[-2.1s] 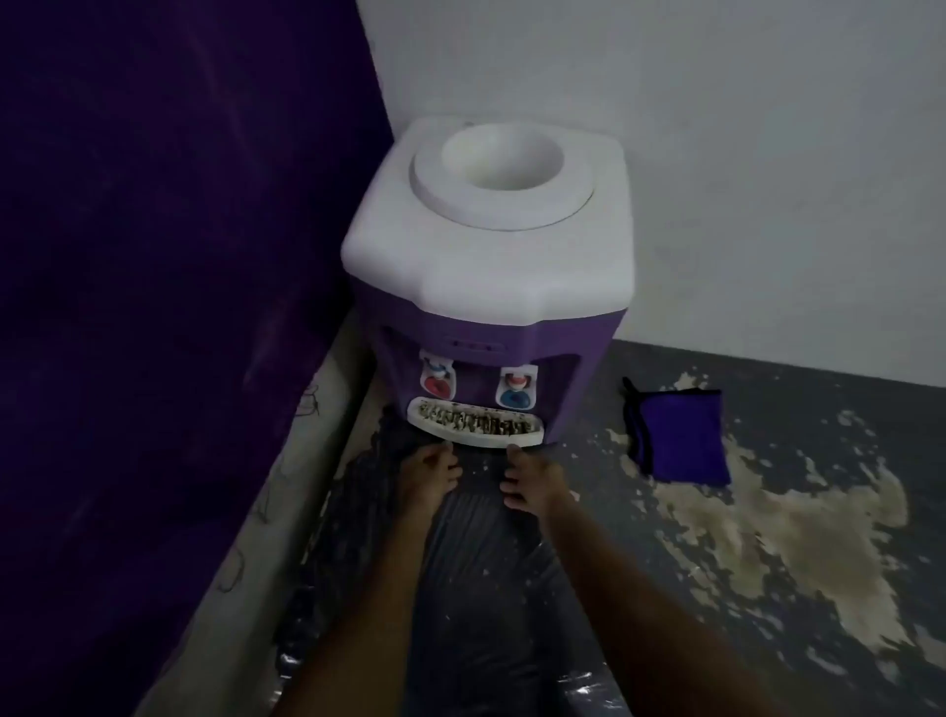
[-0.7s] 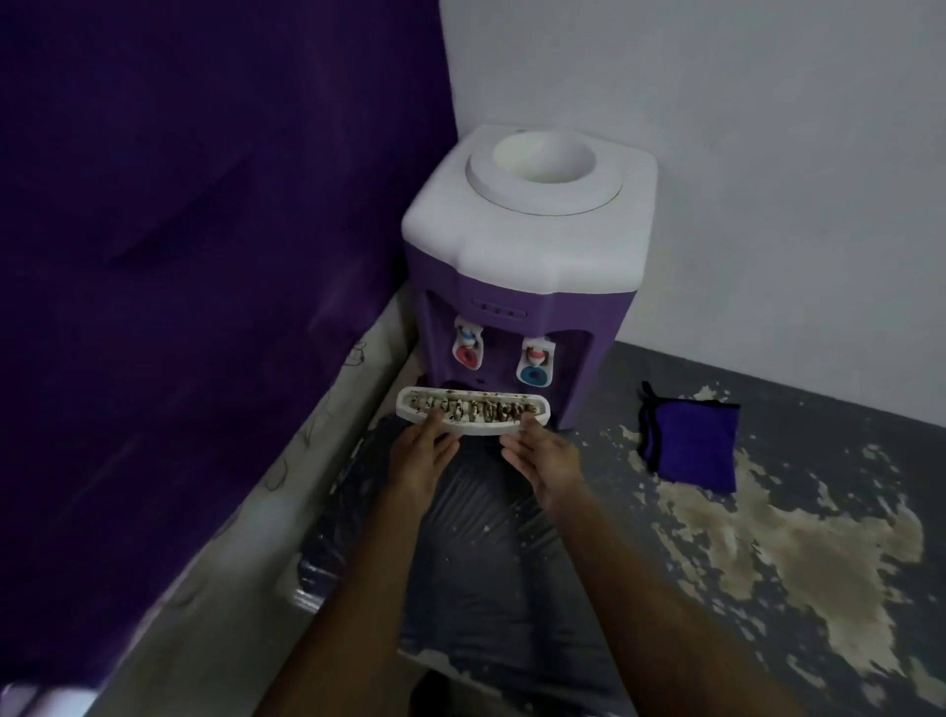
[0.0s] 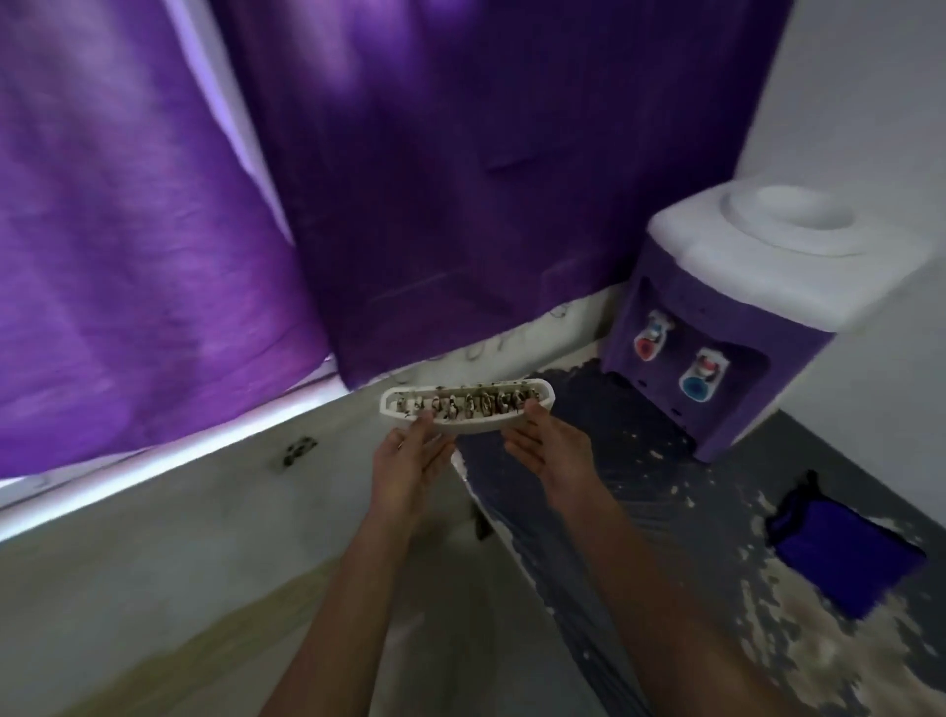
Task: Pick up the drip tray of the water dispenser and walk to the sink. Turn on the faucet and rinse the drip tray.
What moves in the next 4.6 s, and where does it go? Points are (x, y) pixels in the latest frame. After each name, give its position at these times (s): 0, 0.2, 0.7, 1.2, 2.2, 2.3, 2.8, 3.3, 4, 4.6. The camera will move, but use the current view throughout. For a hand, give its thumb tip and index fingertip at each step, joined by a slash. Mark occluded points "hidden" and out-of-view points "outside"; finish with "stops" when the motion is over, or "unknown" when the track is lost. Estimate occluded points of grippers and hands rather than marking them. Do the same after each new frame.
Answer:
white slotted drip tray: (467, 404) (366, 427) outside outside outside outside outside outside outside outside
left hand: (429, 413)/(436, 419) (327, 446)/(332, 450) outside outside outside outside outside outside outside outside
right hand: (523, 404)/(518, 414) (428, 418)/(425, 429) (73, 618)/(77, 629) outside outside outside outside outside outside outside

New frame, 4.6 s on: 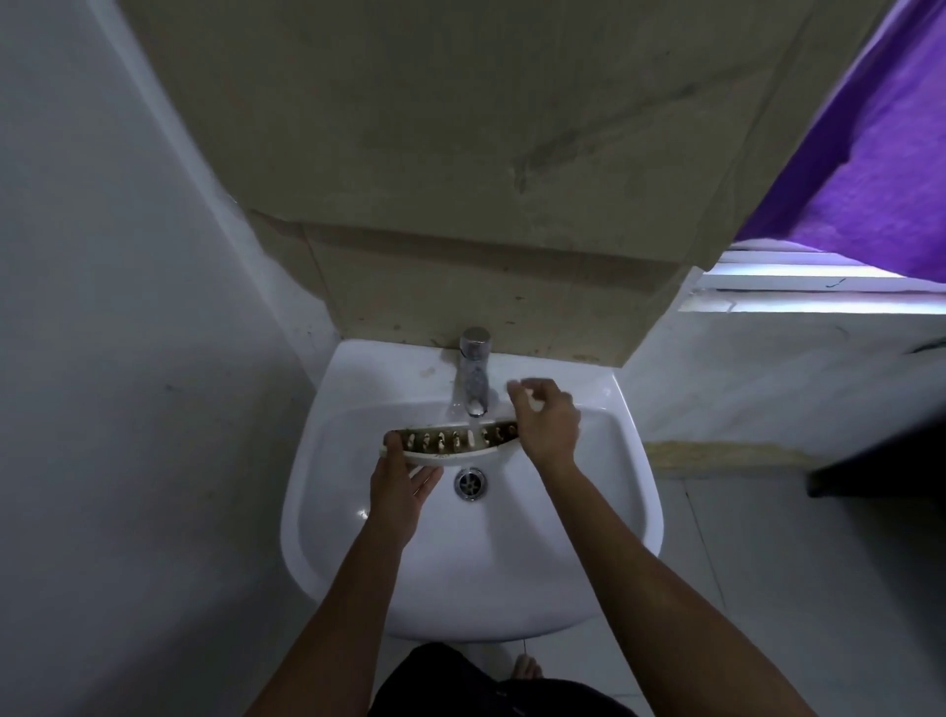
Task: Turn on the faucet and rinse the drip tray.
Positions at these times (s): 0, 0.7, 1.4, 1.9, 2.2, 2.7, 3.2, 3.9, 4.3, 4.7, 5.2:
left hand: (396, 434)/(412, 436) (445, 444)/(417, 443) (465, 449)/(436, 456) (477, 440)/(446, 451) (464, 437)/(450, 449) (455, 434)/(455, 440) (442, 426)/(455, 434) (435, 423)/(423, 422) (414, 432)/(420, 427) (407, 432)/(412, 426) (408, 431)/(421, 435)
right hand: (513, 380)/(521, 384) (484, 435)/(497, 422) (491, 452)/(494, 444) (495, 435)/(489, 432) (501, 428)/(491, 434) (486, 434)/(494, 437) (493, 429)/(510, 417) (506, 430)/(515, 430) (515, 420)/(504, 423) (521, 427)/(509, 417) (527, 426)/(510, 425)

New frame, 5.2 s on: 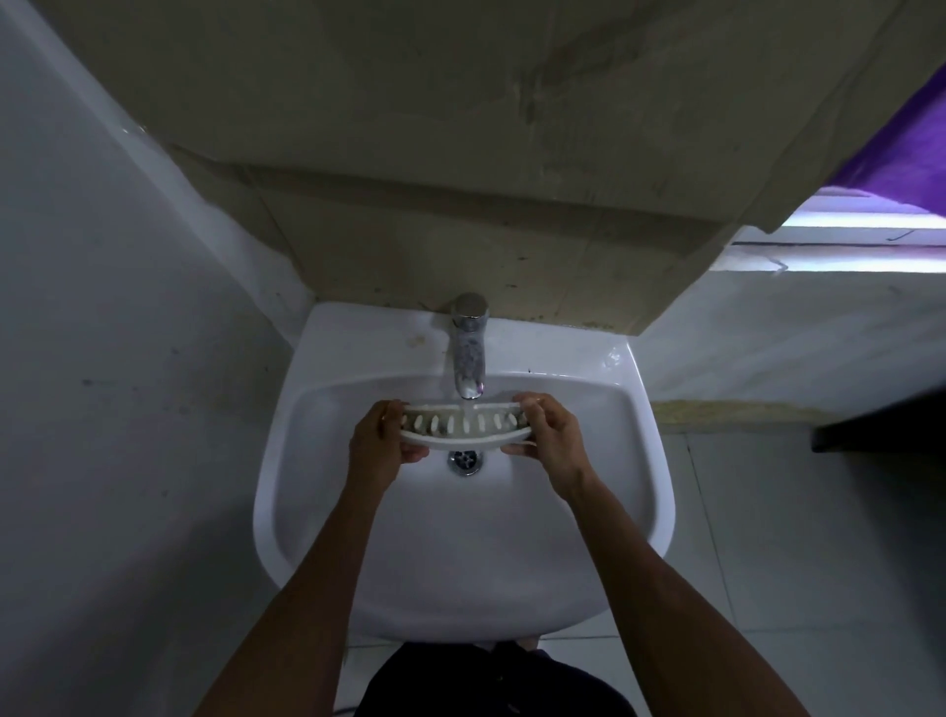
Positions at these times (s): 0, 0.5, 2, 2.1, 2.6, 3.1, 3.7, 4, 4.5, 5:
white slotted drip tray: (463, 424) (466, 429) (469, 425) (469, 424) (460, 427) (448, 426) (445, 414) (452, 417) (473, 418) (484, 411)
left hand: (395, 408)/(409, 413) (434, 424)/(408, 421) (451, 427)/(412, 421) (456, 426)/(412, 423) (453, 425)/(403, 416) (466, 427)/(400, 414) (467, 414)/(389, 400) (464, 420)/(408, 404) (431, 419)/(428, 397) (433, 409)/(433, 384)
right hand: (528, 404)/(509, 403) (498, 418)/(516, 409) (512, 411)/(517, 401) (510, 409)/(516, 398) (502, 412)/(502, 405) (511, 407)/(500, 403) (505, 406)/(496, 403) (496, 409)/(499, 403) (492, 413)/(513, 394) (493, 405)/(523, 392)

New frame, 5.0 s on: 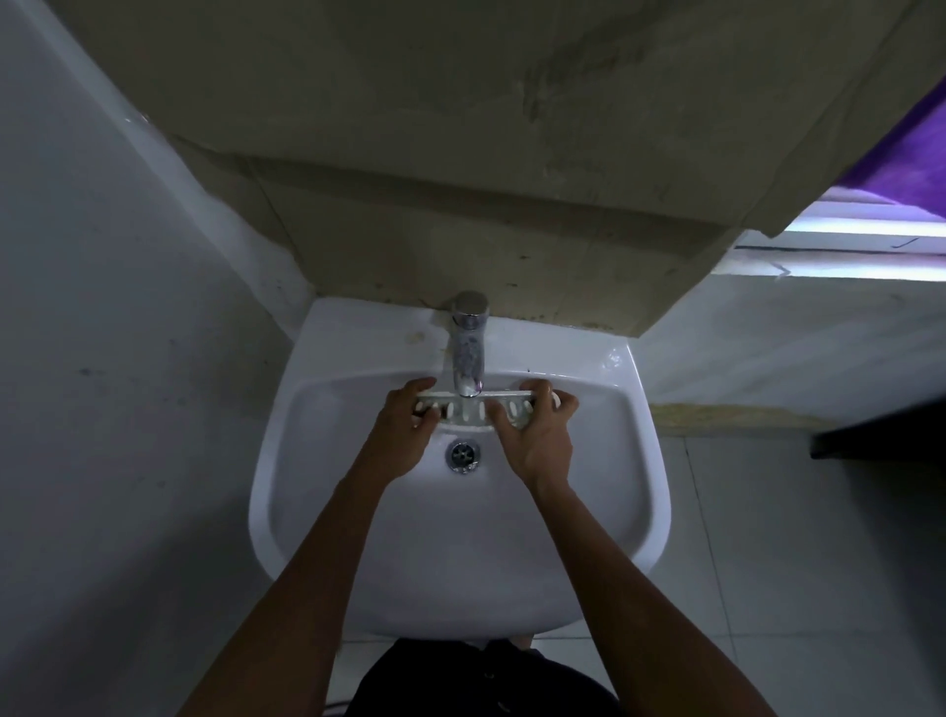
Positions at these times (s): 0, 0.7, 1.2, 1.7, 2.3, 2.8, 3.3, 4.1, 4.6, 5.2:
white slotted drip tray: (482, 409) (491, 408) (489, 417) (476, 423) (475, 415) (471, 426) (466, 437) (468, 423) stops
left hand: (431, 406)/(432, 382) (430, 409)/(438, 402) (423, 409)/(440, 403) (424, 419)/(418, 401) (429, 435)/(410, 393) (415, 428)/(405, 411) (392, 412)/(396, 463) (396, 421)/(400, 425) (392, 419)/(401, 414) (397, 420)/(408, 406)
right hand: (491, 403)/(522, 392) (481, 407)/(531, 384) (489, 415)/(535, 396) (553, 408)/(538, 401) (528, 429)/(528, 396) (537, 431)/(528, 410) (527, 409)/(529, 450) (525, 423)/(521, 415) (549, 416)/(533, 396) (546, 412)/(529, 402)

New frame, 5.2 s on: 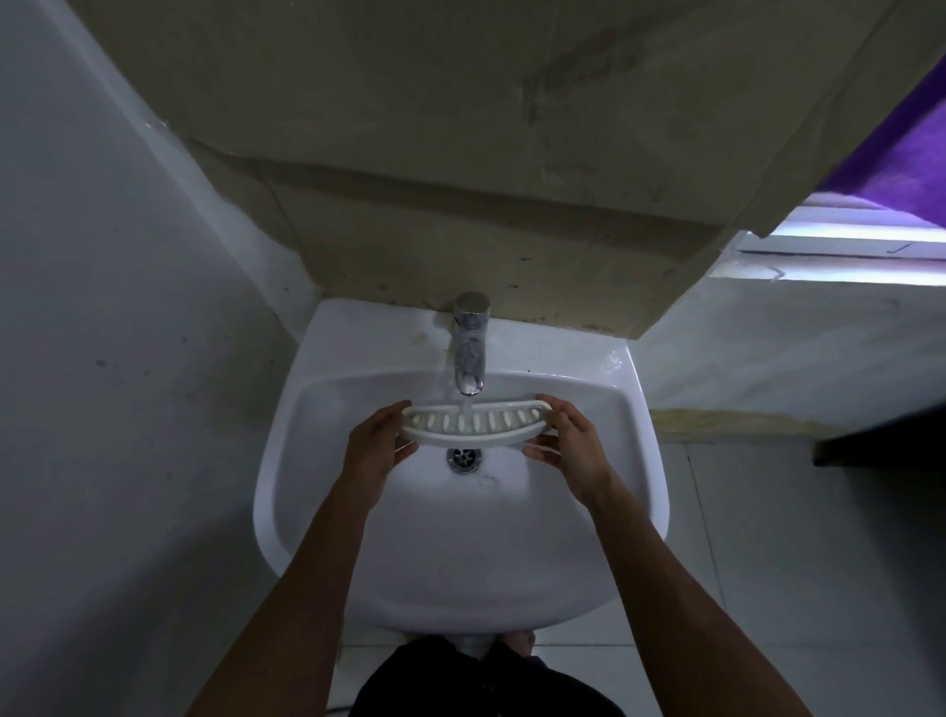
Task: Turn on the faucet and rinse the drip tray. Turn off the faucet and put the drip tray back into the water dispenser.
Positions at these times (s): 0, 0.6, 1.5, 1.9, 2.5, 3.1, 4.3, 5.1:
white slotted drip tray: (476, 423) (492, 426) (466, 435) (468, 435) (462, 430) (471, 431) (484, 431) (483, 441)
left hand: (399, 419)/(410, 405) (424, 426)/(430, 421) (400, 390)/(410, 374) (444, 345)/(469, 303) (390, 417)/(389, 420) (450, 402)/(420, 395) (455, 489)/(441, 447) (425, 466)/(423, 423)
right hand: (546, 412)/(529, 401) (569, 405)/(548, 400) (529, 426)/(513, 421) (533, 427)/(517, 422) (532, 429)/(513, 425) (506, 469)/(490, 454) (477, 464)/(469, 455) (536, 430)/(524, 439)

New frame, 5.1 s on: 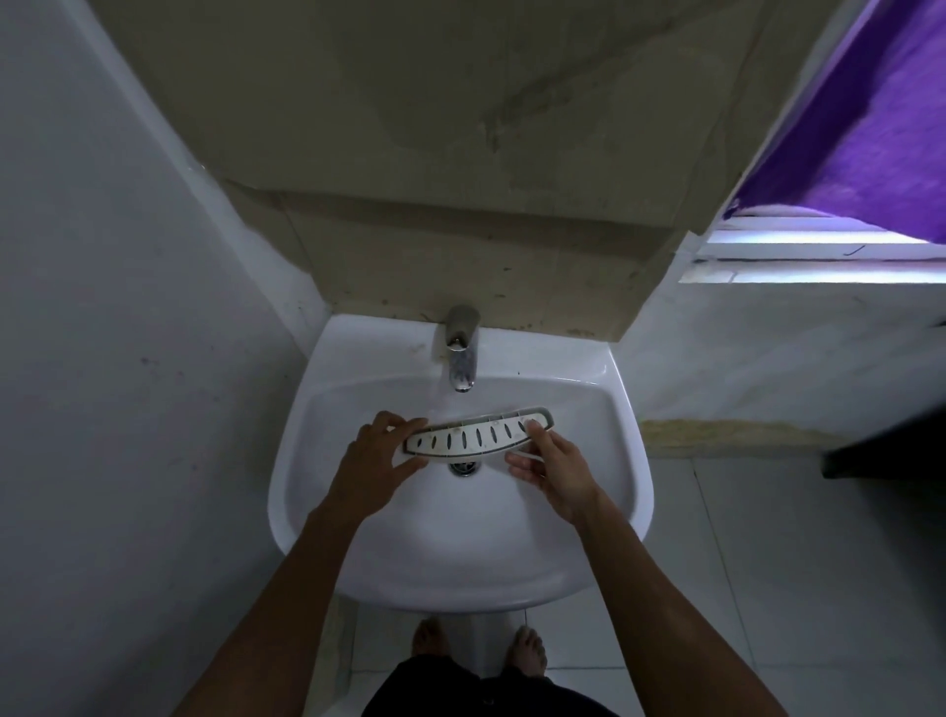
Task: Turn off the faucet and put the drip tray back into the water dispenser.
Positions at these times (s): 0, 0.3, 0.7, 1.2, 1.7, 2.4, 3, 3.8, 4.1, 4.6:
white slotted drip tray: (477, 436) (477, 437) (487, 449) (493, 459) (457, 461) (495, 451) (762, 426) outside outside outside
left hand: (424, 459)/(422, 421) (433, 439)/(412, 416) (431, 437)/(427, 436) (488, 423)/(489, 437) (405, 458)/(419, 460) (410, 433)/(431, 446) (680, 389)/(689, 402) outside outside outside
right hand: (526, 425)/(515, 435) (527, 426)/(518, 438) (542, 440)/(531, 451) (476, 465)/(493, 435) (551, 446)/(560, 433) (592, 438)/(575, 434) (874, 439)/(855, 441) outside outside outside

